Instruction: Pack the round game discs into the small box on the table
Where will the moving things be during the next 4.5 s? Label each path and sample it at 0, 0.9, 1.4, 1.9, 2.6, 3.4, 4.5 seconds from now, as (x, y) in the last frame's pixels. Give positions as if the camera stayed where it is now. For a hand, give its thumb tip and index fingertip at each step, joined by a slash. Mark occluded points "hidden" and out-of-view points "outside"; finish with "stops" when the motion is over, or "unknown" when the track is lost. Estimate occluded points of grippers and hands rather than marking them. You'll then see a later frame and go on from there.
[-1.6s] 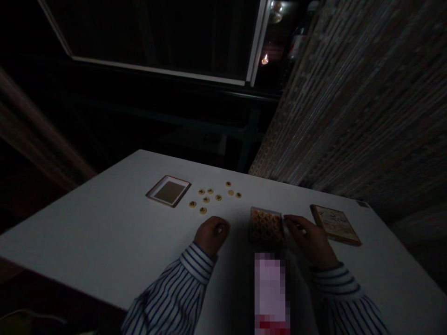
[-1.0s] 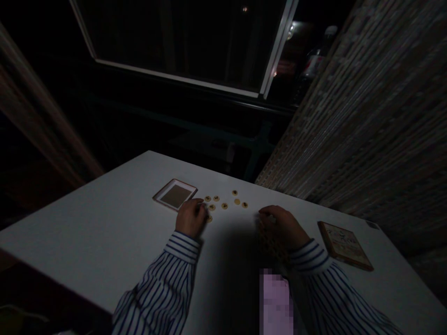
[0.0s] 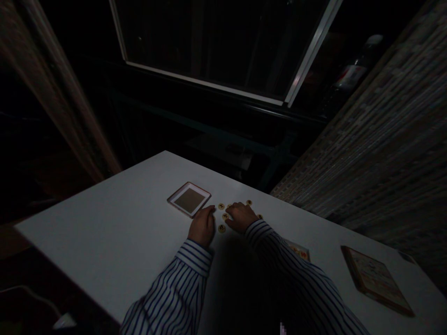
round wooden game disc: (225, 217) (227, 211) (229, 217) (236, 227) (255, 239) (279, 250) (292, 255)
left hand: (211, 214)/(215, 207) (213, 213)/(217, 206) (222, 215)/(224, 212) (233, 225)/(233, 221) (260, 242)/(255, 234) (281, 248)/(277, 240) (295, 260)/(288, 253)
right hand: (227, 220)/(228, 214) (227, 215)/(227, 210) (229, 222)/(226, 212) (238, 234)/(234, 223) (265, 249)/(260, 236) (290, 257)/(283, 247) (300, 268)/(293, 257)

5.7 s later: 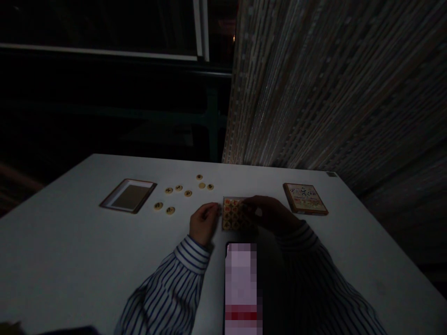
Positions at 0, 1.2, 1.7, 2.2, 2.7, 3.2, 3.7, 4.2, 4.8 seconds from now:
right hand: (247, 213)/(243, 208) (254, 218)/(252, 214) (254, 219)/(251, 216) (255, 220)/(252, 217) (256, 216)/(252, 216) (255, 217)/(251, 217) (256, 217)/(252, 215) (256, 215)/(251, 214) (256, 213)/(251, 211)

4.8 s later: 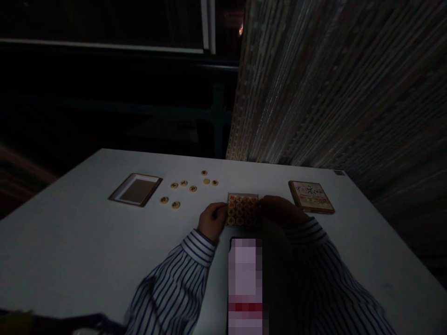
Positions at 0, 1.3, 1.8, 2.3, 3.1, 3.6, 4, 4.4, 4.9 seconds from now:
round wooden game disc: (207, 181) (207, 181) (207, 181) (207, 181) (206, 181) (206, 181) (206, 179) (203, 178) (197, 182)
left hand: (225, 209)/(226, 205) (207, 197)/(210, 192) (209, 202)/(211, 195) (209, 204)/(213, 198) (207, 203)/(211, 197) (207, 202)/(211, 197) (206, 202)/(210, 196) (203, 199)/(206, 192) (199, 193)/(195, 184)
right hand: (261, 209)/(256, 207) (244, 188)/(243, 186) (228, 181)/(227, 179) (216, 180)/(214, 177) (207, 184)/(205, 180) (206, 183)/(205, 181) (205, 180)/(205, 179) (201, 180)/(202, 181) (196, 182)/(194, 183)

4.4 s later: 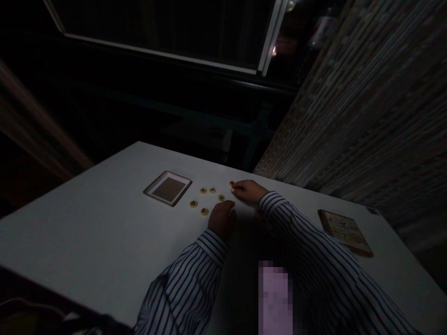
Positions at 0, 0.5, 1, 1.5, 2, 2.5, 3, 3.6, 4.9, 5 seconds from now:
round wooden game disc: (233, 190) (230, 194) (230, 198) (231, 199) (232, 202) (233, 205) (236, 208) (243, 212) (288, 215) (288, 215)
left hand: (232, 212)/(236, 205) (230, 205)/(228, 195) (230, 204)/(229, 196) (232, 203)/(229, 197) (235, 205)/(230, 200) (236, 206)/(231, 202) (236, 206)/(232, 204) (244, 211)/(238, 208) (291, 215)/(289, 213) (292, 215)/(291, 212)
right hand: (233, 192)/(232, 192) (231, 194)/(226, 194) (230, 196)/(226, 196) (231, 197)/(230, 198) (235, 200)/(232, 201) (257, 199)/(251, 199) (279, 205)/(272, 202) (283, 213)/(275, 208) (304, 217)/(296, 213) (303, 220)/(296, 216)

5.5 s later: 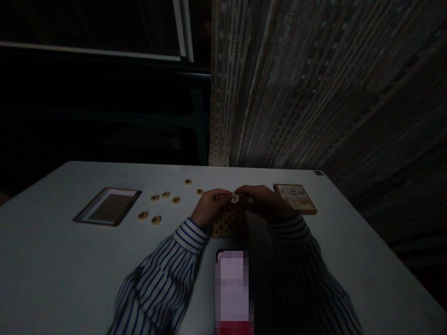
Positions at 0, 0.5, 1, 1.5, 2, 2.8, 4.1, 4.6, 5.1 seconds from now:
left hand: (234, 197)/(234, 196) (234, 199)/(235, 199) (231, 199)/(232, 198) (214, 194)/(216, 193) (212, 196)/(213, 196) (212, 196)/(213, 196) (212, 197)/(213, 197) (211, 197)/(213, 196) (211, 205)/(213, 200)
right hand: (240, 202)/(234, 196) (238, 206)/(235, 200) (240, 206)/(237, 201) (244, 211)/(242, 208) (244, 212)/(241, 210) (245, 209)/(240, 209) (246, 211)/(241, 210) (248, 205)/(244, 205) (249, 204)/(242, 199)

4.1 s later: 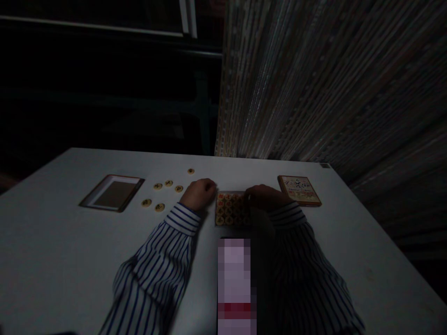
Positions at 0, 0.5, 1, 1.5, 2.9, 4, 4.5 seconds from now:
left hand: (215, 187)/(217, 187) (215, 187)/(216, 186) (215, 195)/(216, 190) (215, 205)/(218, 200) (204, 208)/(207, 202) (159, 211)/(157, 201) (159, 211)/(161, 202)
right hand: (250, 202)/(244, 201) (252, 196)/(248, 196) (252, 195)/(245, 191) (249, 196)/(244, 195) (252, 193)/(245, 189) (188, 200)/(190, 201) (175, 212)/(174, 207)

